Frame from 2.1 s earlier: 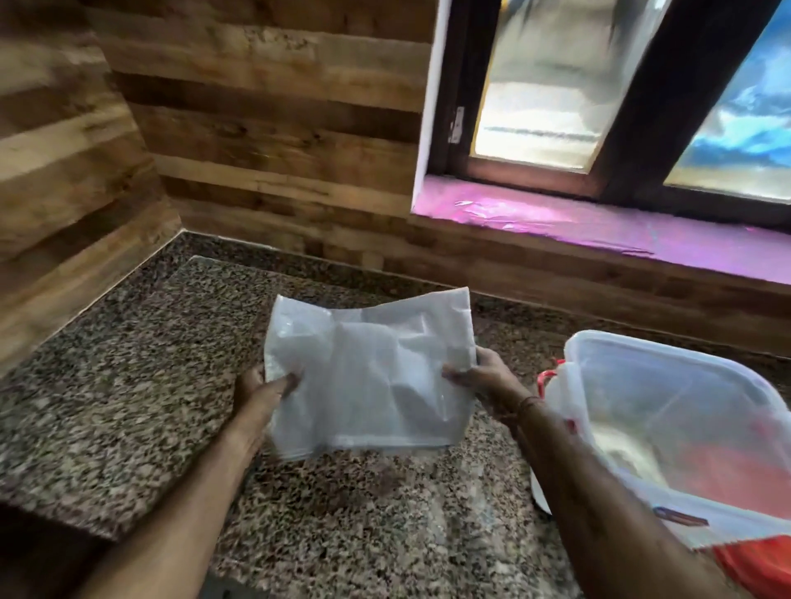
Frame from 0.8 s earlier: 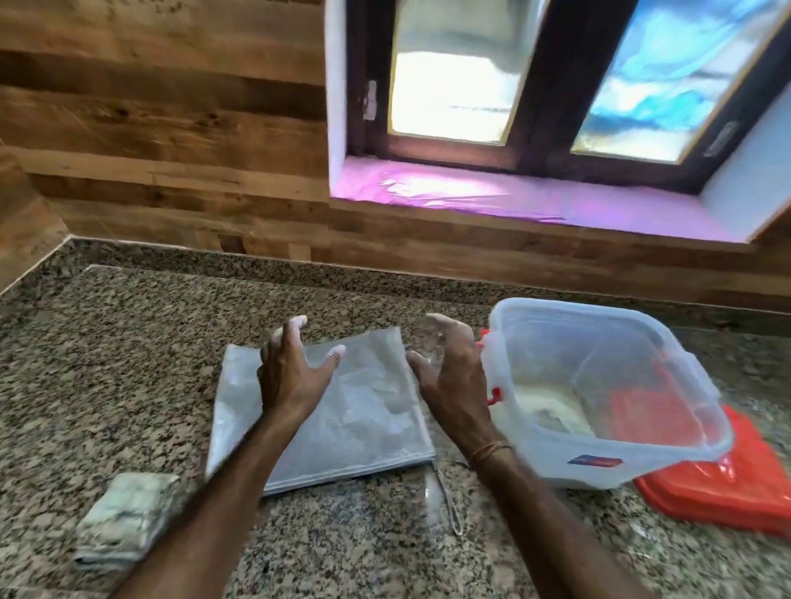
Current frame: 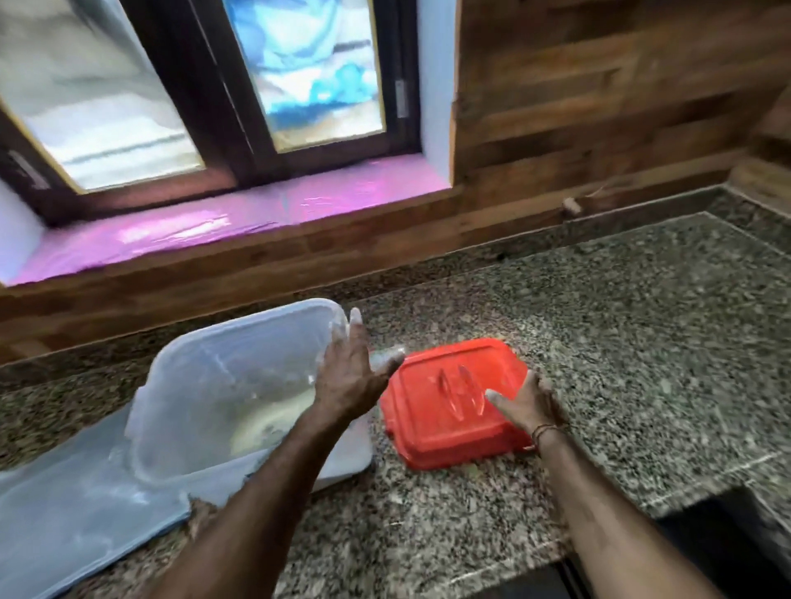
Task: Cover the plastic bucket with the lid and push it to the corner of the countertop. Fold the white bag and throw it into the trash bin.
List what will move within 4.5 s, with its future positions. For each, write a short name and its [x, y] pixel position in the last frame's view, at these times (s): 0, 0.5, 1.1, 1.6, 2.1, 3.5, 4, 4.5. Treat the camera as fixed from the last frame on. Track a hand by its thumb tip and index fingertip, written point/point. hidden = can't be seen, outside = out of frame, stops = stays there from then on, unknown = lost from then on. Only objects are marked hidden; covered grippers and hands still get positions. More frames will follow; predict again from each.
translucent plastic bucket: [241, 401] [241, 401] [241, 401] [241, 401] [241, 401] [318, 337] [317, 322] [317, 322]
red plastic lid: [457, 400] [438, 397] [319, 329] [255, 383] [250, 416] [294, 268] stops
left hand: [403, 351]/[354, 306] [396, 347]/[344, 304] [219, 315]/[189, 300] [156, 377]/[139, 383] [136, 414]/[127, 417] [237, 268]/[236, 287] [143, 445]/[121, 457] outside
right hand: [485, 393]/[531, 376] [482, 378]/[512, 371] [384, 310]/[401, 289] [300, 351]/[330, 338] [298, 380]/[371, 366] [339, 240]/[350, 261] [290, 397]/[296, 408] [151, 504]/[189, 495]

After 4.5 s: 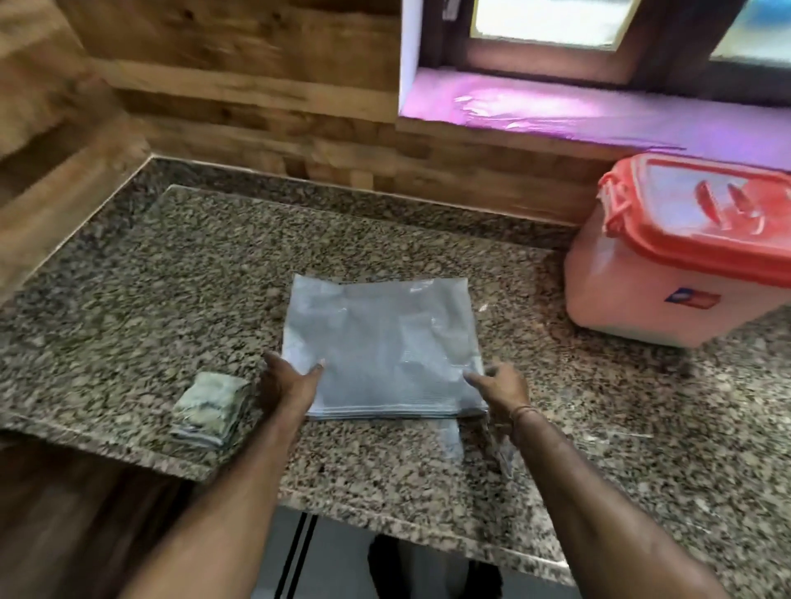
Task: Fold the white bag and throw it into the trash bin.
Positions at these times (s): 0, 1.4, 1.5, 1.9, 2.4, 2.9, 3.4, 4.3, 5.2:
white plastic bag: [383, 348] [437, 393] [435, 370] [434, 384] [458, 416] [466, 437] [220, 597] outside outside
left hand: [325, 364]/[267, 356] [380, 341]/[373, 351] [373, 314]/[370, 328] [370, 403]/[363, 409] [432, 460]/[373, 424] [441, 430]/[406, 422] outside outside outside
right hand: [457, 375]/[475, 382] [515, 398]/[515, 405] [523, 361]/[515, 369] [518, 394]/[523, 417] [502, 435]/[496, 432] [524, 415]/[504, 410] [270, 564]/[276, 566] outside outside

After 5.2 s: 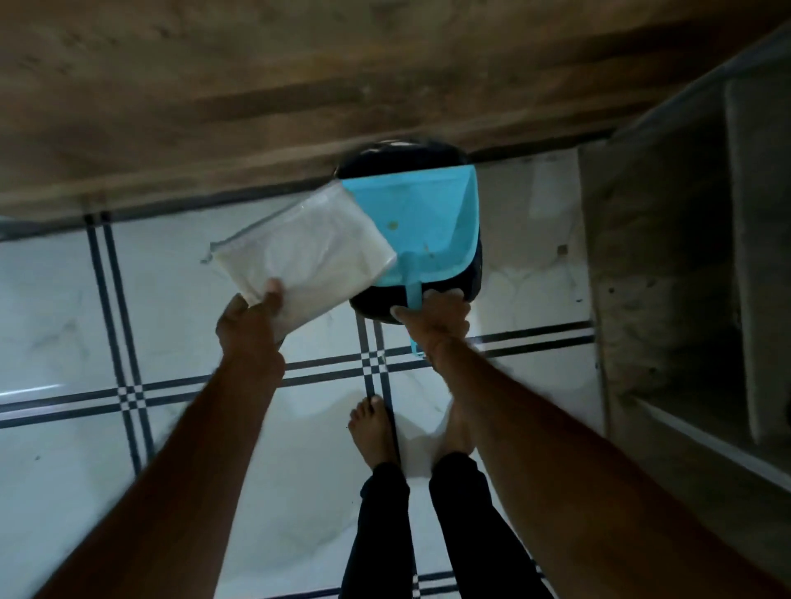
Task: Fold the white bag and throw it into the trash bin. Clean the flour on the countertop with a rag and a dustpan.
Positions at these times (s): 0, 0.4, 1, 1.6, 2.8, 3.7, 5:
white plastic bag: [305, 257] [320, 250] [440, 232] hidden hidden hidden hidden
blue dustpan: [418, 232] [503, 254] [575, 319] hidden outside outside hidden
left hand: [283, 282]/[278, 286] [295, 274]/[288, 286] [408, 257]/[388, 244] unknown
right hand: [394, 307]/[423, 307] [488, 336]/[497, 341] [560, 396]/[563, 416] unknown

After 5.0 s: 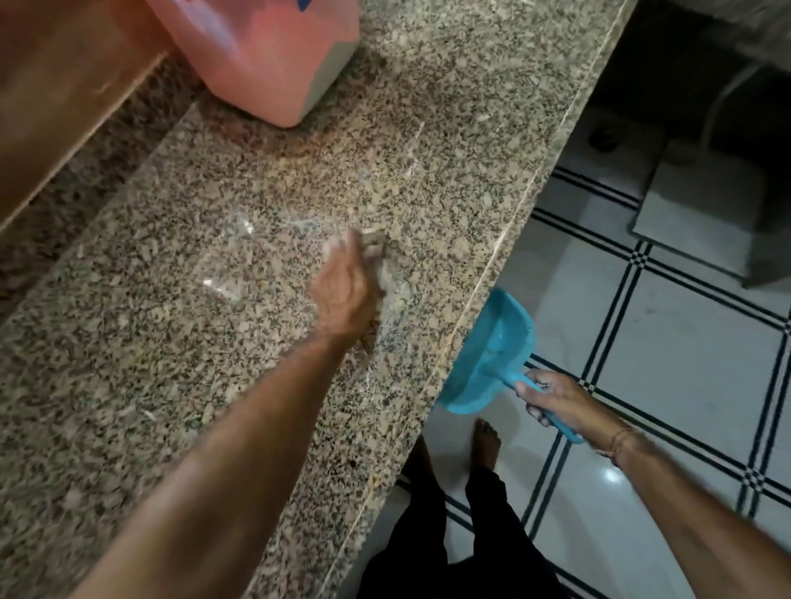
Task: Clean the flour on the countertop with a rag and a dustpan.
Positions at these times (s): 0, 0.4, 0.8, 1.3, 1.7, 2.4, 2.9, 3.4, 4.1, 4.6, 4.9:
folded patterned rag: [358, 253] [242, 234] [255, 207] [331, 141] [455, 130] [404, 61] [466, 38] [553, 127] [361, 239] [350, 253] [299, 385]
blue dustpan: [489, 356] [496, 347] [497, 339] [527, 291] [540, 257] [559, 211] [568, 202] [574, 222] [554, 274] [533, 306] [520, 316]
left hand: [373, 245]/[361, 245] [259, 226]/[244, 228] [265, 194]/[251, 206] [333, 142]/[326, 150] [465, 136]/[451, 142] [401, 55]/[380, 79] [468, 36]/[452, 56] [557, 134]/[539, 141] [344, 226]/[338, 237] [330, 241]/[334, 243] [301, 379]/[282, 379]
right hand: [515, 387]/[515, 396] [521, 381]/[519, 389] [521, 367]/[517, 374] [551, 324]/[548, 331] [572, 281]/[565, 294] [592, 221]/[578, 238] [598, 218]/[588, 235] [623, 249]/[609, 259] [609, 302]/[597, 316] [587, 330]/[581, 343] [574, 344]/[571, 355]

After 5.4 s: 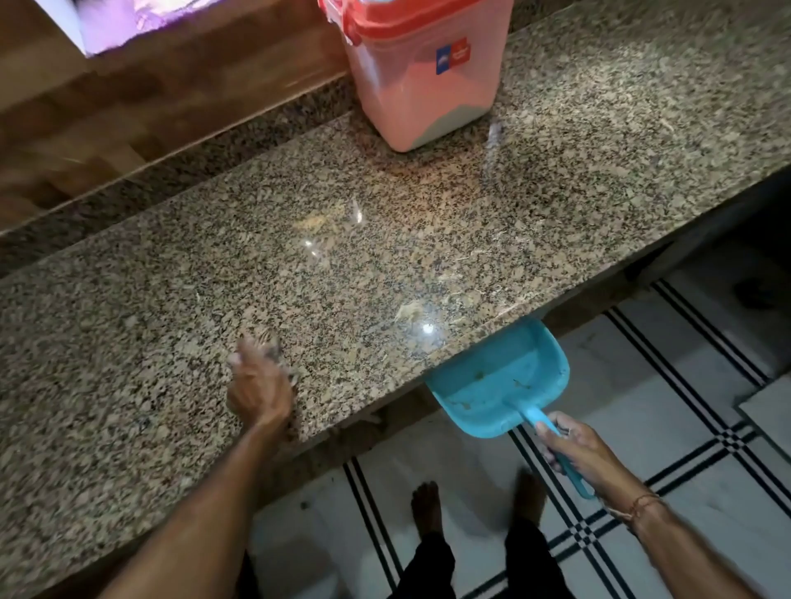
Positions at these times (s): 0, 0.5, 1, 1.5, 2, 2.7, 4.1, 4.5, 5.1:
folded patterned rag: [260, 358] [400, 312] [413, 289] [472, 247] [503, 230] [538, 286] [514, 302] [518, 314] [540, 217]
blue dustpan: [499, 379] [521, 371] [548, 356] [557, 358] [560, 352] [538, 359] [545, 352] [539, 356] [555, 345]
left hand: [269, 346]/[254, 349] [417, 306]/[399, 298] [412, 274]/[397, 282] [476, 236]/[464, 239] [502, 215]/[494, 228] [546, 274]/[539, 272] [519, 316]/[514, 287] [516, 324]/[514, 311] [548, 215]/[537, 213]
right hand: [535, 427]/[538, 442] [572, 406]/[568, 415] [602, 390]/[594, 398] [614, 397]/[602, 403] [613, 389]/[602, 395] [567, 405]/[560, 413] [560, 396]/[551, 403] [552, 391]/[543, 395] [585, 386]/[573, 390]

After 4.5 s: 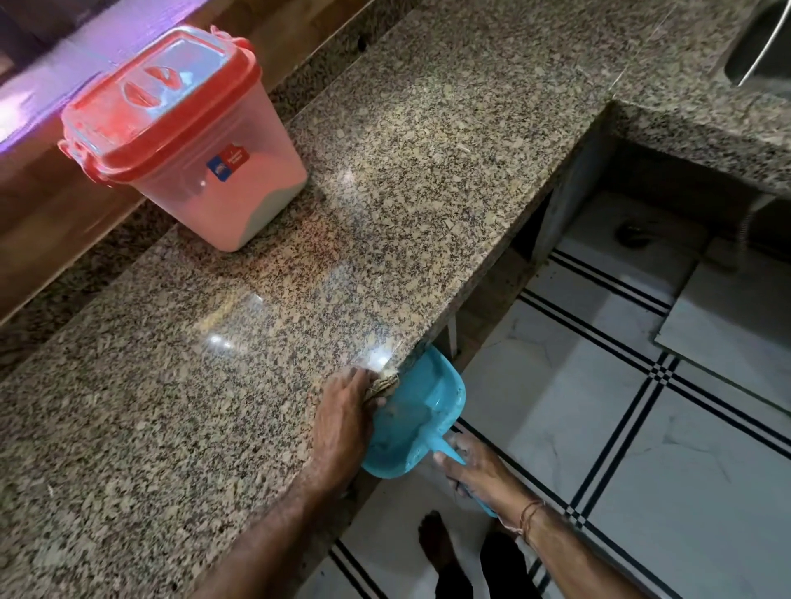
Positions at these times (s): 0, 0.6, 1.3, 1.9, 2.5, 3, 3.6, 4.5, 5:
folded patterned rag: [377, 387] [375, 277] [372, 371] [327, 390] [358, 388] [356, 423] [357, 400] [341, 396] [348, 457]
blue dustpan: [415, 415] [429, 396] [401, 431] [389, 442] [383, 464] [394, 451] [388, 450] [393, 462] [391, 490]
left hand: [377, 398]/[373, 385] [380, 274]/[373, 272] [373, 367]/[368, 369] [328, 383]/[322, 383] [367, 391]/[356, 384] [357, 434]/[359, 424] [371, 393]/[365, 395] [351, 390]/[342, 386] [365, 462]/[359, 455]
right hand: [432, 452]/[433, 452] [462, 432]/[460, 433] [432, 461]/[439, 468] [418, 473]/[424, 474] [419, 501]/[419, 496] [409, 496]/[414, 494] [413, 496]/[417, 495] [432, 498]/[435, 498] [435, 519]/[434, 514]

